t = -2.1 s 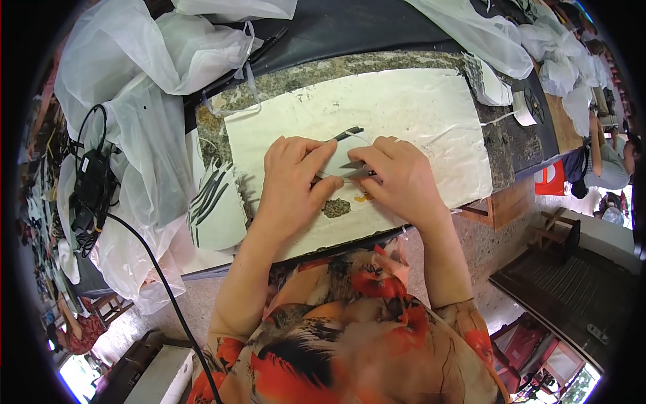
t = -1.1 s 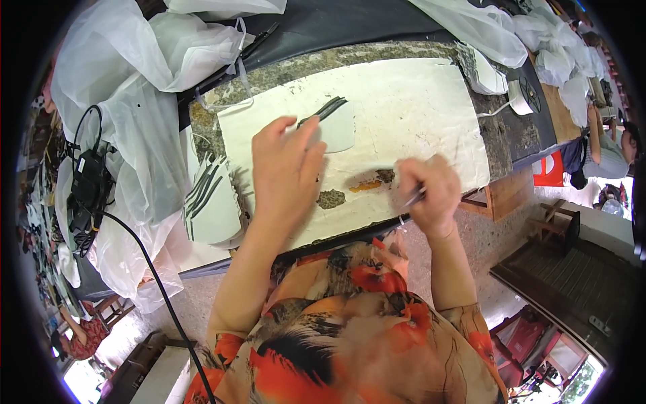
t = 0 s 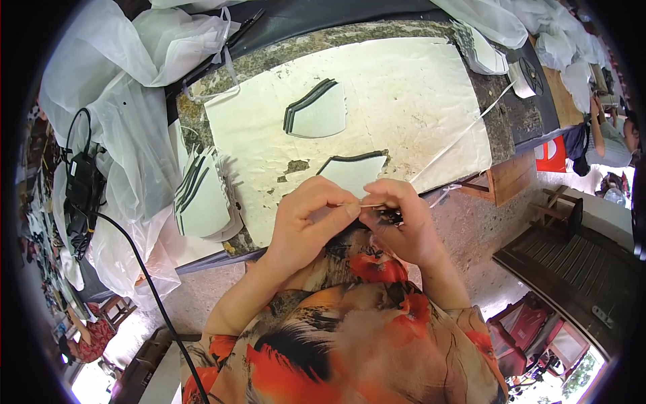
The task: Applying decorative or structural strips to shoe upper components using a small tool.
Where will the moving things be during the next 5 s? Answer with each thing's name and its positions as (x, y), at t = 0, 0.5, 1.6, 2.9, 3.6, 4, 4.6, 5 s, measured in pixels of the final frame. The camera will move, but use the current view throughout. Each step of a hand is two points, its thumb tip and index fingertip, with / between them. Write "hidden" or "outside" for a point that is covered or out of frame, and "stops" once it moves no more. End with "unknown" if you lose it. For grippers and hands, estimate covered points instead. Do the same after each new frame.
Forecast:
small black thread snips: (389, 215) (372, 217) (354, 189) (381, 175) (387, 157) (393, 151) (388, 159) (393, 173)
pale shoe piece with black edge: (353, 175) (351, 189) (344, 203) (357, 198) (366, 192) (373, 190) (368, 191) (362, 198)
thin white tape strip: (449, 146) (438, 150) (445, 142) (455, 139) (465, 124) (470, 123) (473, 128) (470, 129)
left hand: (352, 211)/(353, 206) (341, 237)/(342, 209) (339, 228)/(341, 206) (341, 215)/(347, 187) (339, 215)/(355, 183) (345, 210)/(367, 176) (356, 211)/(354, 172) (355, 220)/(348, 176)
right hand: (361, 221)/(361, 209) (342, 219)/(346, 211) (347, 192)/(353, 182) (371, 179)/(377, 173) (378, 164)/(387, 157) (383, 157)/(391, 152) (384, 161)/(393, 159) (376, 188)/(384, 169)

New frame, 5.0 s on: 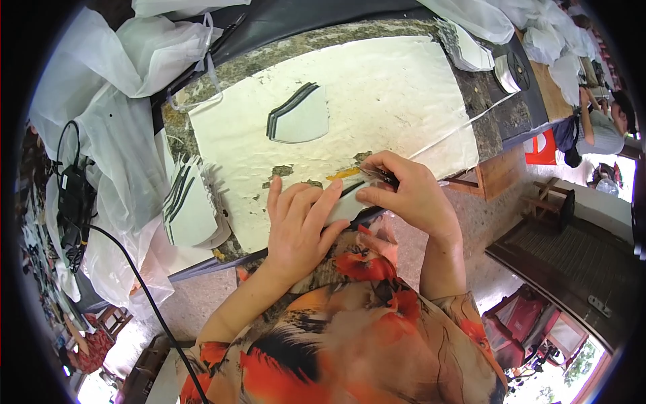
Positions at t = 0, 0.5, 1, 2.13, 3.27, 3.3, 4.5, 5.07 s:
small black thread snips: (380, 177) (398, 183) (394, 172) (391, 138) (386, 130) (386, 130) (393, 117) (390, 121)
pale shoe piece with black edge: (348, 204) (354, 223) (337, 232) (310, 197) stops
thin white tape strip: (456, 130) (446, 138) (440, 127) (445, 119) (450, 118) (450, 118) hidden hidden
translucent plastic bag with handwriting: hidden (56, 252) (56, 252) (98, 264) (92, 260) (92, 261) (97, 241) (94, 252)
left hand: (343, 225)/(334, 182) (354, 221)/(351, 173) (317, 278)/(323, 229) (75, 247)/(79, 246) (88, 257)/(94, 258) (88, 258)/(94, 259) (88, 243)/(94, 239) (88, 259)/(90, 257)
right hand: (362, 193)/(370, 173) (378, 199)/(383, 193) (376, 191)/(379, 182) (376, 157)/(380, 150) (370, 147)/(378, 140) (370, 147)/(378, 140) (378, 135)/(386, 131) (376, 137)/(384, 134)

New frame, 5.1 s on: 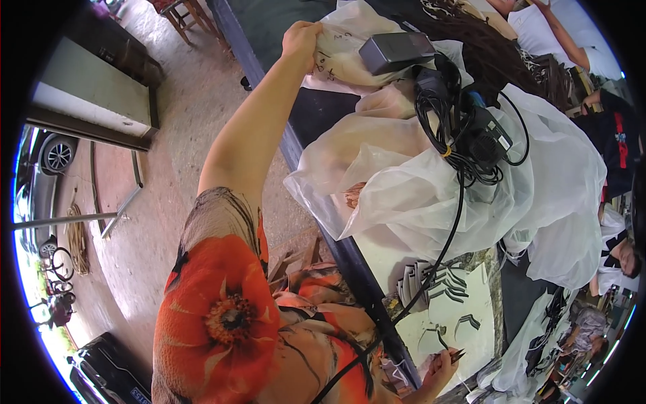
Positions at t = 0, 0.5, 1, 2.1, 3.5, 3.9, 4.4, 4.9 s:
small black thread snips: (455, 356) (449, 357) (445, 355) (438, 373) hidden hidden hidden hidden
pale shoe piece with black edge: (431, 343) (431, 343) (431, 343) (424, 356) (414, 352) (410, 352) (411, 351) (456, 304)
thin white tape strip: hidden hidden hidden (462, 387) (460, 375) (456, 376) (460, 375) (438, 375)
translucent plastic bag with handwriting: (345, 53) (349, 43) (338, 35) hidden hidden hidden hidden hidden
left hand: (321, 26)/(321, 27) (295, 26)/(294, 25) (272, 289)/(273, 280) (436, 352)/(432, 348) (431, 352)/(432, 349) (426, 355)/(425, 352) (428, 351)/(426, 351) (466, 302)/(483, 292)
right hand: (444, 349)/(447, 354) (438, 349)/(440, 351) (433, 348)/(434, 349) (431, 363)/(432, 363) (440, 366)/(427, 355) (437, 358)/(417, 354) (439, 356)/(416, 359) (451, 374)/(454, 371)

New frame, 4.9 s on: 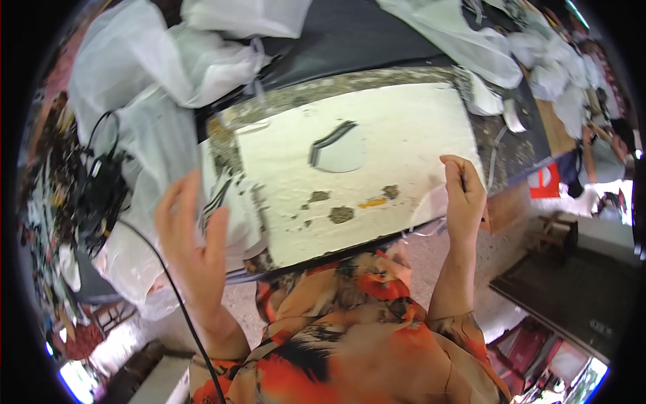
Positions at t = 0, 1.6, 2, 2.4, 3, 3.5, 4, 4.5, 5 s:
small black thread snips: hidden (400, 220) (373, 200) (372, 197) (373, 194) (374, 198) (384, 187) (381, 180) (387, 171)
pale shoe piece with black edge: (340, 151) (347, 190) (350, 214) (351, 217) (352, 215) (354, 213) (357, 208) (359, 207) (363, 205)
small stack of black-edged shoe pieces: (337, 147) (345, 185) (350, 193) stops
thin white tape strip: (434, 192) (451, 172) (453, 174) (452, 176) (455, 174) (459, 169) (469, 163) (470, 163) (475, 163)
left hand: (218, 210)/(206, 185) (339, 227)/(338, 204) (346, 243)/(346, 216) (344, 243)/(347, 217) (345, 238)/(344, 217) (346, 236)/(344, 207) (344, 236)/(345, 202) (348, 233)/(348, 199) (350, 228)/(360, 192)
right hand: (440, 171)/(439, 164) (369, 225)/(372, 223) (353, 200)/(358, 199) (355, 199)/(362, 198) (357, 196)/(363, 193) (368, 196)/(372, 196) (376, 187)/(385, 185) (375, 184)/(384, 181) (383, 175)/(388, 174)

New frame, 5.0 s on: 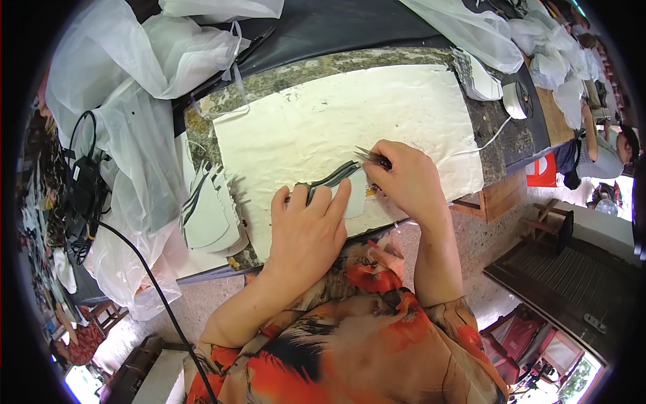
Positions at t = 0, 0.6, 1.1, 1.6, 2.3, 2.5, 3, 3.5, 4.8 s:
small black thread snips: (376, 159) (386, 160) (373, 161) (368, 170) (386, 170) (380, 169) (408, 163) (372, 213) (341, 199)
pale shoe piece with black edge: (349, 197) (350, 196) (345, 198) (342, 202) (349, 207) (350, 203) (322, 229) (313, 232) (312, 235)
thin white tape strip: (471, 150) (469, 146) (470, 152) (474, 151) (468, 139) (464, 139) (460, 139) (425, 149) (434, 146)
left hand: (336, 221)/(346, 183) (334, 220)/(344, 181) (331, 224)/(330, 188) (328, 227)/(326, 191) (339, 203)/(335, 196) (338, 197)/(335, 195) (328, 207)/(326, 210) (319, 212)/(321, 206) (313, 213)/(314, 203)
right hand: (371, 164)/(377, 161) (373, 163)/(377, 161) (361, 173)/(364, 168) (359, 181)/(363, 174) (363, 188)/(365, 183) (364, 183)/(363, 179) (390, 164)/(384, 151) (344, 214)/(342, 207) (342, 192)/(332, 222)

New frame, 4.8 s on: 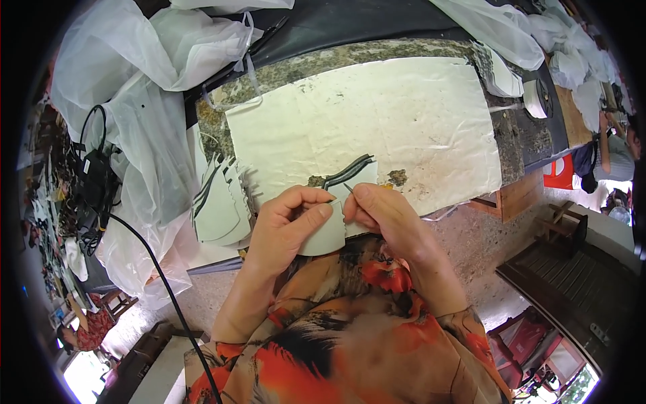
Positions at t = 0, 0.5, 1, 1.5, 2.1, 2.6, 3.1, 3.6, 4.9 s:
small black thread snips: (355, 195) (394, 183) (430, 171) (417, 204) (370, 246) (404, 229) (368, 186) (362, 185) (390, 171)
pale shoe piece with black edge: (325, 231) (319, 253) (206, 214) stops
thin white tape strip: (452, 144) (447, 151) (468, 119) (463, 136) (463, 158) (463, 155) (461, 149) (462, 148) (473, 141)
left hand: (327, 208)/(328, 198) (335, 232)/(335, 221) (210, 205)/(201, 186) (369, 227)/(367, 205) (355, 235)/(351, 226) (348, 227)/(347, 213) (347, 236)/(349, 208) (346, 236)/(349, 211) (358, 227)/(352, 191)
right hand: (357, 188)/(346, 218) (349, 214)/(354, 221) (402, 176)/(406, 160) (402, 203)/(407, 191) (373, 238)/(371, 228) (379, 234)/(380, 224) (353, 195)/(359, 192) (353, 191)/(360, 187) (378, 175)/(385, 169)

